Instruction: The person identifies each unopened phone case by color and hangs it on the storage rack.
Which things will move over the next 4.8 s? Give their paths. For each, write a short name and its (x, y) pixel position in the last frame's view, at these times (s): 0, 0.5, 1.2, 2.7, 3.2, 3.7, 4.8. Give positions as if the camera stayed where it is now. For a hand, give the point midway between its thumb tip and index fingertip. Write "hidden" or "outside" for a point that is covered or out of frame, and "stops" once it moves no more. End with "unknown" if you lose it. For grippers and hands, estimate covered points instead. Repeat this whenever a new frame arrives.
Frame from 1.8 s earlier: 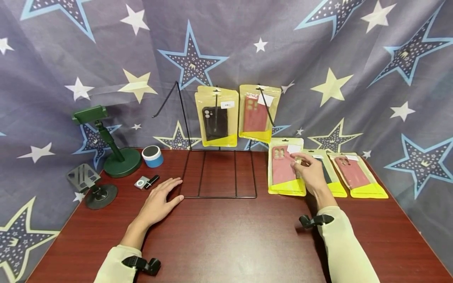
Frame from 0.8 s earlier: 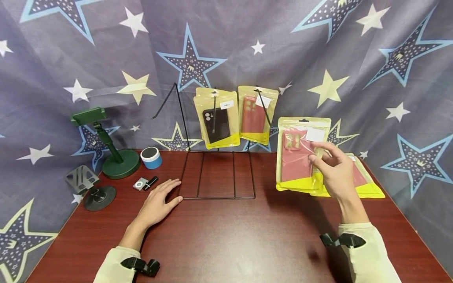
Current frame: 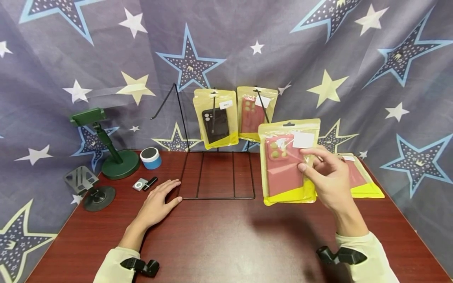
pink phone case in yellow pouch: (289, 163) (273, 161) (265, 142) (257, 118) stops
black phone case in yellow pouch: (319, 172) (319, 172) (319, 172) (319, 172) (319, 172) (319, 172) (310, 170)
right hand: (294, 159) (276, 156) (267, 136) (267, 123) (298, 139) (318, 159) (307, 166)

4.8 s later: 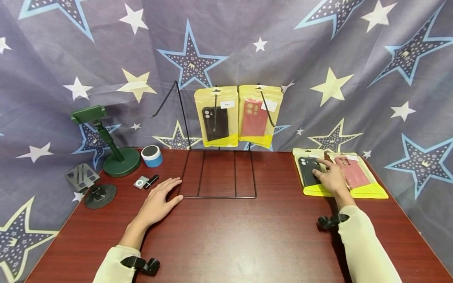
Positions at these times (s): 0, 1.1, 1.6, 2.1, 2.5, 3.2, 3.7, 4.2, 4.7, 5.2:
black phone case in yellow pouch: (313, 171) (313, 172) (312, 170) (315, 165) (316, 153) (318, 150) (278, 165) (237, 172) (219, 170) (218, 162)
right hand: (310, 165) (310, 167) (311, 162) (315, 155) (317, 146) (322, 145) (283, 159) (241, 165) (222, 163) (219, 154)

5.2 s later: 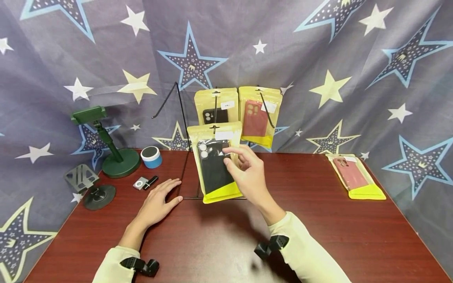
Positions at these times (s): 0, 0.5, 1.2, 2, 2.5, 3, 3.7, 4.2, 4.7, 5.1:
black phone case in yellow pouch: (219, 163) (219, 149) (219, 133) (220, 128) stops
right hand: (219, 154) (220, 140) (220, 125) (223, 122) (235, 128) (276, 141) (346, 158) (351, 166) (347, 170) (346, 169)

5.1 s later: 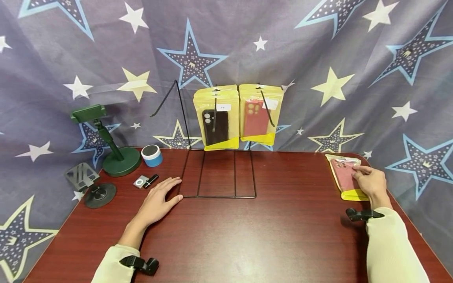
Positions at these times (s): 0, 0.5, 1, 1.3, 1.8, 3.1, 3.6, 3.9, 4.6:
pink phone case in yellow pouch: (350, 177) (349, 173) (348, 162) (343, 153) (333, 149) (290, 164) (282, 159) (277, 156) hidden
right hand: (349, 169) (345, 166) (349, 156) (346, 147) (336, 144) (292, 164) (284, 159) (279, 155) unknown

